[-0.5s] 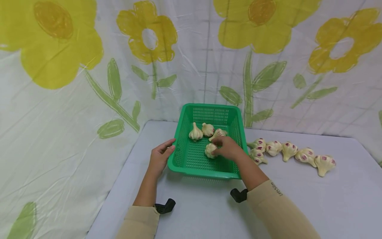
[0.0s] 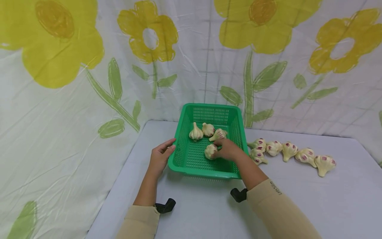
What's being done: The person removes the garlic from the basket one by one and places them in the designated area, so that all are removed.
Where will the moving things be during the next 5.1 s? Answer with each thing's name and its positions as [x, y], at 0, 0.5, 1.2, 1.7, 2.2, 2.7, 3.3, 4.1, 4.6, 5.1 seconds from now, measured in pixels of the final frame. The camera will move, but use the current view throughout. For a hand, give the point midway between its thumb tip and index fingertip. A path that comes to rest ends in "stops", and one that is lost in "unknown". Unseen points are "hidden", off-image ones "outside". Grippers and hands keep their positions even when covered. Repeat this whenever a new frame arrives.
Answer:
purple-streaked garlic bulb: [211, 152] [210, 151] [210, 150] [209, 144] [210, 141] [210, 140] [212, 139] [241, 136] [273, 145] [281, 151]
right hand: [208, 150] [207, 150] [206, 147] [205, 144] [204, 141] [204, 139] [206, 137] [237, 132] [268, 142] [277, 147]

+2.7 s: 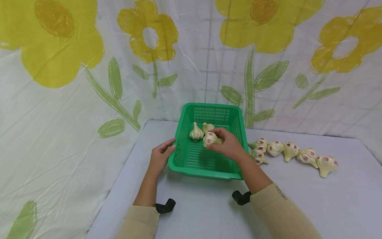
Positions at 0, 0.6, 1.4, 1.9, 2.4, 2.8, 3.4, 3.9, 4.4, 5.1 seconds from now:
purple-streaked garlic bulb: [211, 140] [212, 139] [241, 136] [274, 146] [283, 151] [279, 158] [278, 160] stops
right hand: [205, 139] [206, 137] [237, 133] [269, 142] [279, 148] [275, 155] [275, 159] stops

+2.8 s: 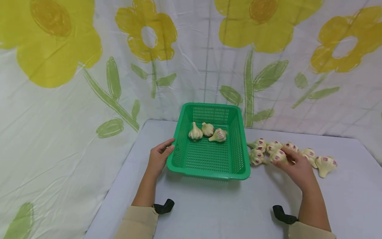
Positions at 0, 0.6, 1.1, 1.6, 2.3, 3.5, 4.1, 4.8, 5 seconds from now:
right hand: [274, 154] [274, 159] [273, 159] [274, 159] [273, 159] [270, 138] [225, 106] [218, 116] [215, 123]

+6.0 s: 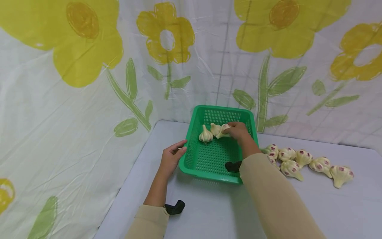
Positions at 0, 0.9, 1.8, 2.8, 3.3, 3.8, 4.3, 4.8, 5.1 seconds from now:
purple-streaked garlic bulb: [225, 130] [243, 108] [317, 152] [318, 175] [316, 178] [314, 177] stops
right hand: [222, 127] [238, 104] [314, 147] [314, 169] stops

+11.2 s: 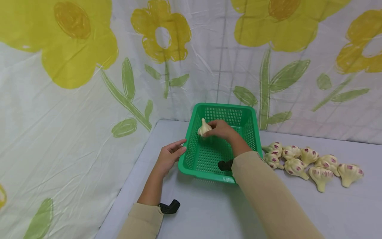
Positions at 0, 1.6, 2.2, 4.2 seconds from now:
cream garlic bulb: [205, 129] [255, 120] [332, 162] [340, 184]
right hand: [201, 130] [251, 117] [325, 156] [344, 183]

